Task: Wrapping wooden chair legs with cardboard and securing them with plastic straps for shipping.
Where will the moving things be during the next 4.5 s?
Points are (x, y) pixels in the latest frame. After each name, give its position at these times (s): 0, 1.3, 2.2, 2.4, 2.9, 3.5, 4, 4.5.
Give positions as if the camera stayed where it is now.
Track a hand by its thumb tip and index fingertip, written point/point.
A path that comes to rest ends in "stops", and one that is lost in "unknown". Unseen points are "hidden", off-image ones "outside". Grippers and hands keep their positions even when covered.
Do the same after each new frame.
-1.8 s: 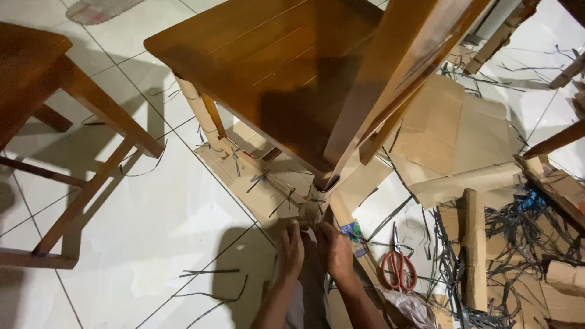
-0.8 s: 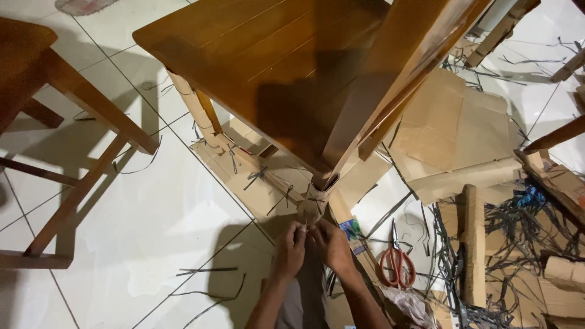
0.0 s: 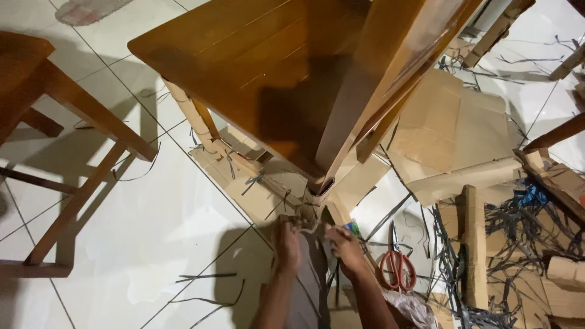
black plastic strap: (313, 228) (319, 215) (314, 216) (315, 220) stops
left hand: (287, 218)/(297, 220) (302, 221)/(300, 227) (303, 216)/(298, 205) (302, 219)/(302, 214) (299, 222)/(305, 230) (295, 223)/(303, 221) (313, 225)/(313, 221) (315, 221)/(313, 222)
right hand: (330, 230)/(327, 236) (340, 178)/(340, 193) (324, 219)/(324, 221) (326, 224)/(320, 224) (320, 234)/(316, 225) stops

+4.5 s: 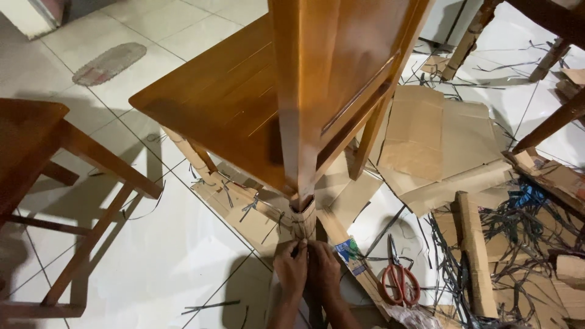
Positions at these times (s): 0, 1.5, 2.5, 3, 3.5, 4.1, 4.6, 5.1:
black plastic strap: (304, 241) (309, 242) (306, 239) (305, 239) (310, 246) (308, 246) (310, 252) (337, 262)
left hand: (305, 241)/(304, 241) (305, 258)/(308, 242) (302, 245)/(305, 242) (303, 242)/(301, 242) (298, 240)/(299, 238) (301, 239)/(300, 238) (301, 242)/(301, 239) (336, 258)/(332, 263)
right hand: (307, 255)/(307, 244) (313, 248)/(309, 242) (310, 247)/(306, 244) (309, 246)/(307, 245) (320, 245)/(320, 253) (314, 252)/(308, 250) (317, 260)/(310, 258) (339, 273)/(330, 276)

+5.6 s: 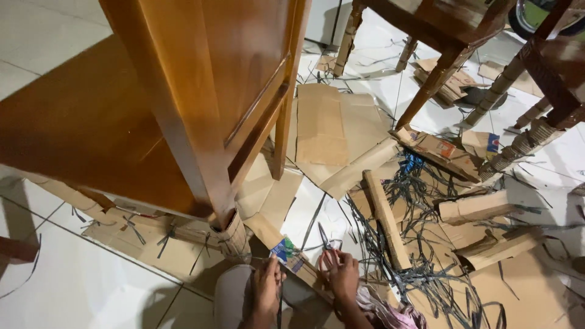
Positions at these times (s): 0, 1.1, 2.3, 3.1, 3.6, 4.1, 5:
red-handled scissors: (331, 256) (338, 251) (292, 247) (275, 274) (273, 285) (269, 275) (273, 279)
black plastic strap: (277, 260) (277, 263) (260, 270) (236, 267) (235, 271) (229, 269) (235, 271)
left hand: (273, 256)/(277, 276) (271, 253)/(274, 274) (258, 277)/(255, 273) (233, 270)/(237, 272) (232, 272)/(234, 270) stops
right hand: (334, 264)/(338, 256) (336, 252)/(335, 255) (284, 256)/(288, 253) (271, 284)/(268, 280) (271, 293)/(263, 289) (270, 270)/(259, 276) (262, 288)/(272, 292)

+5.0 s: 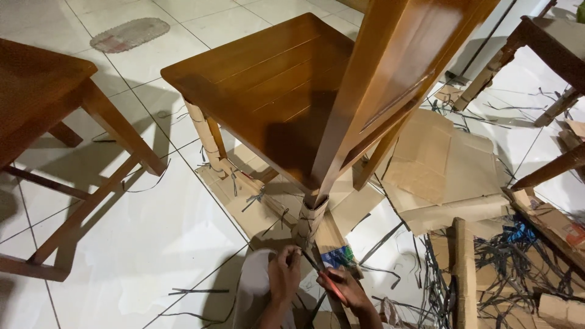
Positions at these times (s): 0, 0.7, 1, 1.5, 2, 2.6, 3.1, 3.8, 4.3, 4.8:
red-handled scissors: (325, 278) (375, 273) stops
black plastic strap: (301, 251) (325, 270) (319, 269) (337, 273) (324, 255) (314, 251) (315, 246) (314, 243) (312, 245) (311, 257)
left hand: (297, 251)/(300, 252) (325, 270)/(326, 272) (318, 260)/(319, 260) (311, 253)/(294, 246) (313, 244)/(305, 254) (310, 262)/(311, 257) (310, 273)/(310, 281) (310, 284)/(309, 287) (305, 260)/(303, 262) (294, 243)/(288, 248)
right hand: (318, 279)/(325, 286) (364, 280)/(374, 278) (325, 269)/(313, 273) (346, 273)/(334, 270) (329, 252)/(324, 249) (320, 234)/(312, 236) (320, 231)/(313, 234) (317, 232)/(312, 234) (314, 229)/(314, 234) (316, 232)/(314, 225)

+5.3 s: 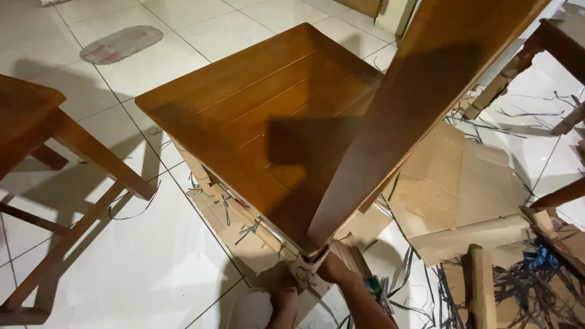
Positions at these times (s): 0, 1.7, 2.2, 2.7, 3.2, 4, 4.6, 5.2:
black plastic strap: (310, 286) (317, 273) (317, 284) (311, 288) (309, 293) (307, 280) stops
left hand: (293, 272)/(296, 277) (297, 279)/(301, 279) (312, 292)/(313, 302) (312, 299)/(313, 306) (308, 294)/(308, 302) (301, 304)/(302, 310) (298, 279)/(295, 282) (303, 279)/(306, 284)
right hand: (320, 259)/(317, 252) (329, 270)/(323, 265) (327, 285)/(321, 280) (318, 299)/(312, 293) (311, 308)/(314, 312) (304, 285)/(304, 278) (309, 291)/(305, 283) (309, 288)/(308, 284)

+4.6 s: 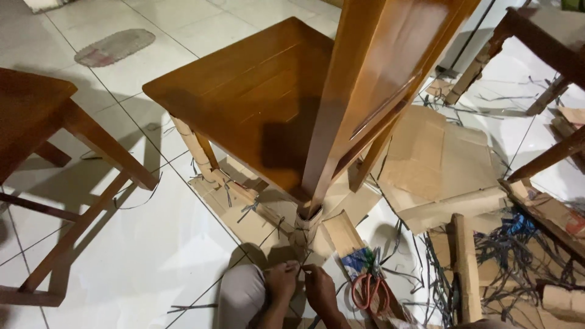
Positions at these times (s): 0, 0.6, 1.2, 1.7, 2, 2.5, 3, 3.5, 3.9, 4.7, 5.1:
black plastic strap: (302, 266) (304, 268) (312, 259) (314, 259) (313, 262) (310, 273) (308, 274) (306, 266) (305, 264) stops
left hand: (297, 266)/(294, 269) (301, 264)/(304, 269) (299, 262)/(305, 266) (295, 260)/(304, 263) (295, 263)/(304, 262) (301, 266)/(300, 268) (309, 267)/(308, 268) (304, 269)/(307, 265) (302, 269)/(305, 266) (294, 259)/(295, 266) (292, 261)/(296, 262)
right hand: (308, 275)/(303, 268) (307, 272)/(306, 268) (327, 278)/(318, 264) (328, 265)/(326, 261) (324, 274)/(324, 272) (316, 285)/(313, 287) (310, 283)/(307, 283) (306, 267)/(307, 270) (311, 270)/(309, 273) (307, 272)/(303, 273) (306, 270)/(301, 272)

